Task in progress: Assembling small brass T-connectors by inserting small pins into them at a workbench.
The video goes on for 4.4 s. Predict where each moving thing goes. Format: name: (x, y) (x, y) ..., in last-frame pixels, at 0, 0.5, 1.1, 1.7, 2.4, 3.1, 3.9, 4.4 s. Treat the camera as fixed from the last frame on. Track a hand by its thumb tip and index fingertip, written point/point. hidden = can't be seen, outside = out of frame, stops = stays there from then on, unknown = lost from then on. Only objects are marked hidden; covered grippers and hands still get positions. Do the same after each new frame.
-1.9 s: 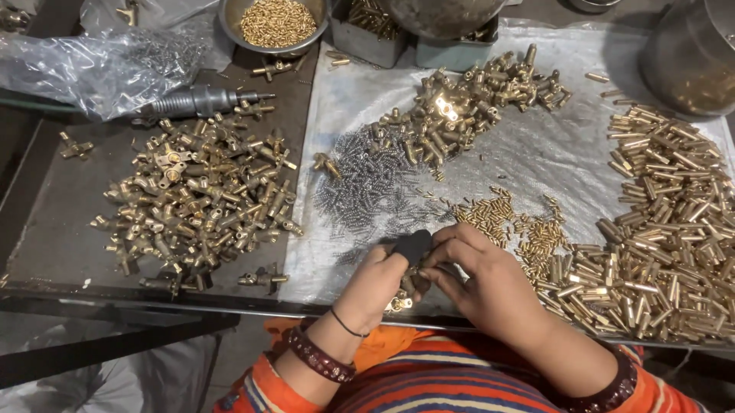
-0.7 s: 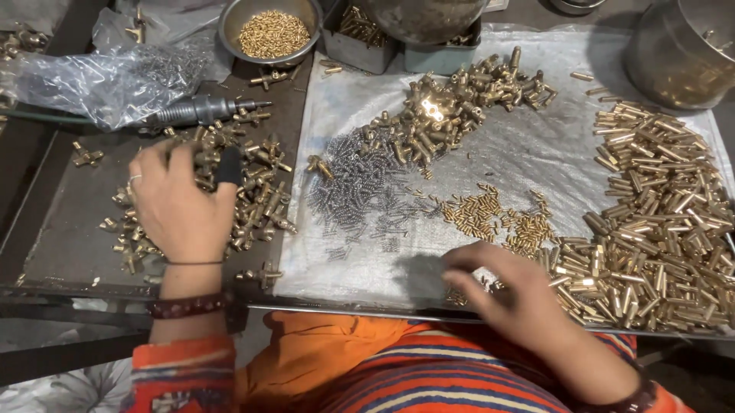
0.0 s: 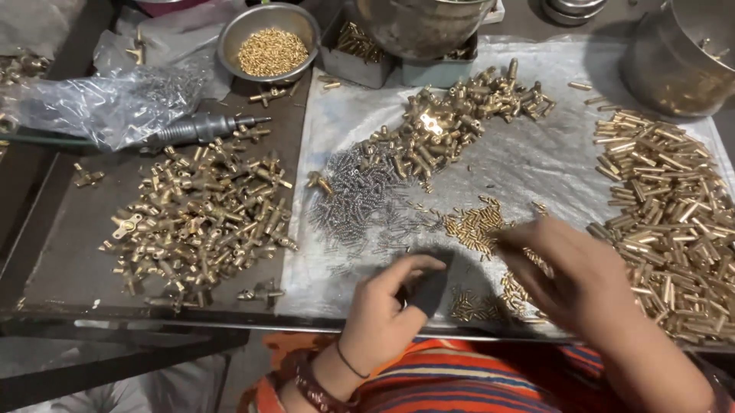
brass T-connector: hidden (487, 116) (431, 263) (441, 282) (440, 293) (438, 277) (428, 269) (449, 280)
left hand: (423, 291)/(430, 258) (420, 285)/(431, 267) (427, 278)/(442, 251) (453, 298)/(469, 283) (445, 309)/(459, 290) (444, 297)/(458, 280) (441, 286)/(449, 274) (451, 302)/(460, 286)
right hand: (507, 252)/(503, 230) (474, 138)/(483, 109) (453, 288)/(457, 284) (547, 230)/(540, 214) (468, 296)/(464, 284) (603, 227)/(611, 215) (469, 286)/(466, 267) (469, 271)/(460, 262)

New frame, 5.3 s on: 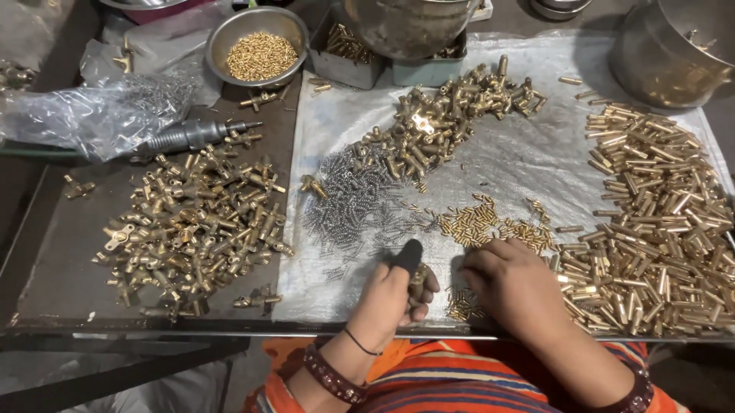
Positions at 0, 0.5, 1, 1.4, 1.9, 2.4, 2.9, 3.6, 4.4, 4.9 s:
brass T-connector: hidden hidden hidden hidden hidden hidden (435, 164) (408, 264) (425, 275) (422, 275)
left hand: (409, 253)/(429, 284) (405, 257)/(419, 274) (407, 256)/(417, 272) (412, 255)/(427, 280) (415, 276)/(435, 284) (428, 285)/(441, 269) (432, 282)/(443, 273) (416, 285)/(425, 262) (434, 290)/(443, 271) (430, 294)/(440, 257)
right hand: (465, 276)/(469, 264) (429, 291)/(430, 274) (426, 294)/(427, 277) (427, 292)/(433, 275) (514, 208)/(552, 156) (445, 181)/(440, 153) (436, 178)/(438, 162) (484, 268)/(463, 232) (494, 316)/(496, 298) (572, 273)/(590, 245)

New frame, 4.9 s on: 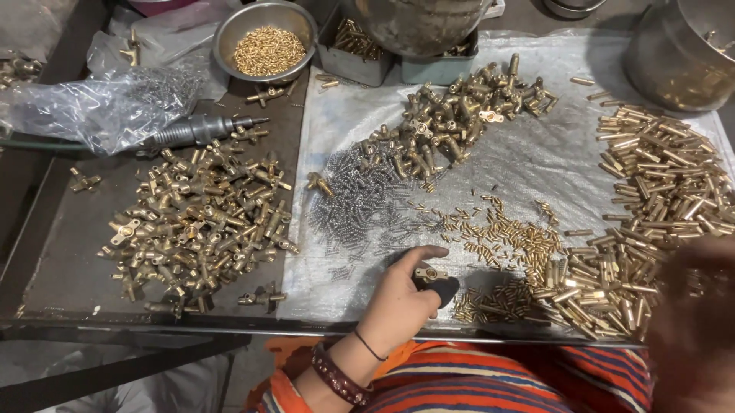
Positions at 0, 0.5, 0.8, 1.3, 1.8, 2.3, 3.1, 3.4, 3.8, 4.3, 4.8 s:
brass T-connector: (430, 275) (430, 272) (438, 267) (436, 275) (432, 262) (435, 271) (440, 286) (435, 273) stops
left hand: (438, 295)/(448, 257) (439, 291)/(452, 269) (448, 286)/(455, 274) (446, 292)/(455, 279) (436, 288)/(450, 267) (440, 291)/(452, 277) (448, 301)/(452, 276) (452, 286)/(452, 279) (449, 292)/(454, 282) (453, 288)/(460, 274) (444, 295)/(455, 278)
right hand: (585, 277)/(604, 249) (652, 282)/(653, 250) (543, 244)/(535, 214) (541, 212)/(549, 199) (489, 258)/(489, 239) (468, 285)/(462, 263) (466, 291)/(462, 277) (585, 226)/(592, 198) (621, 229)/(623, 223) (526, 250)/(522, 228) (481, 292)/(464, 271)

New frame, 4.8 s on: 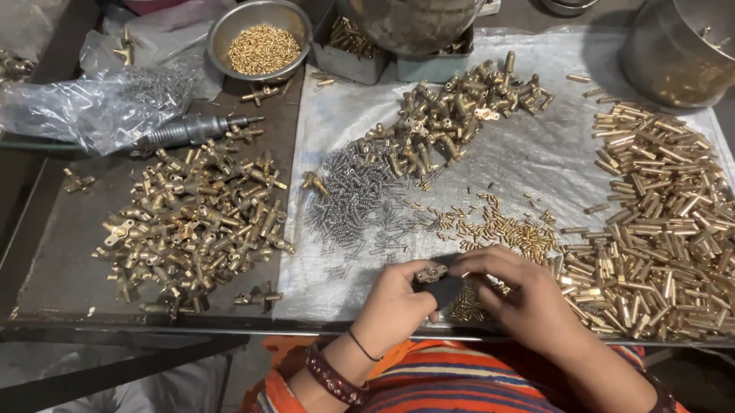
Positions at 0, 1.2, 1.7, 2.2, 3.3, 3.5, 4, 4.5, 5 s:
brass T-connector: (432, 273) (448, 282) (446, 272) hidden (422, 285) (423, 288) hidden hidden hidden
brass T-connector: (487, 114) (487, 114) (487, 114) (487, 114) (487, 114) (487, 114) (487, 114) (466, 147) (410, 258)
left hand: (441, 294)/(452, 277) (448, 302)/(459, 282) (447, 291)/(460, 288) (441, 279)/(456, 288) (415, 255)/(431, 277) (416, 261)/(431, 275) (428, 265)/(437, 289) (429, 274)/(439, 281) (426, 278)/(434, 254)
right hand: (477, 292)/(460, 270) (470, 275)/(462, 260) (465, 281)/(458, 253) (463, 281)/(455, 253) (442, 286)/(444, 275) (440, 287)/(441, 275) (466, 186)/(460, 170) (464, 174)/(456, 163) (470, 251)/(467, 238)

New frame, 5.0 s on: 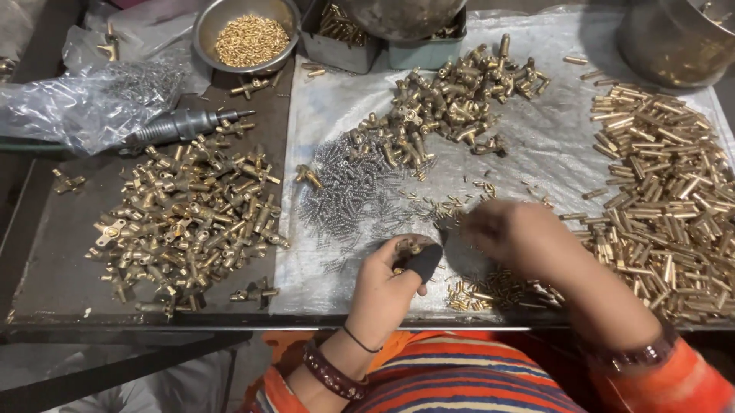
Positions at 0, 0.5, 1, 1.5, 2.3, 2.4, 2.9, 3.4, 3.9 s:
brass T-connector: (408, 249) (437, 266) (432, 267) (432, 265) (443, 281) (441, 279) (433, 279) (420, 267) (418, 273)
left hand: (425, 268)/(432, 244) (440, 284)/(449, 262) (438, 286)/(447, 257) (437, 283)/(451, 265) (444, 298)/(460, 281) (443, 299)/(455, 287) (442, 268)/(455, 284) (412, 242)/(436, 269) (410, 241)/(430, 261)
right hand: (469, 241)/(465, 227) (464, 267)/(459, 244) (465, 269)/(459, 258) (603, 198)/(603, 181) (461, 273)/(452, 268) (460, 279)/(454, 268) (480, 261)/(471, 248) (482, 288)/(482, 272) (438, 276)/(439, 261)

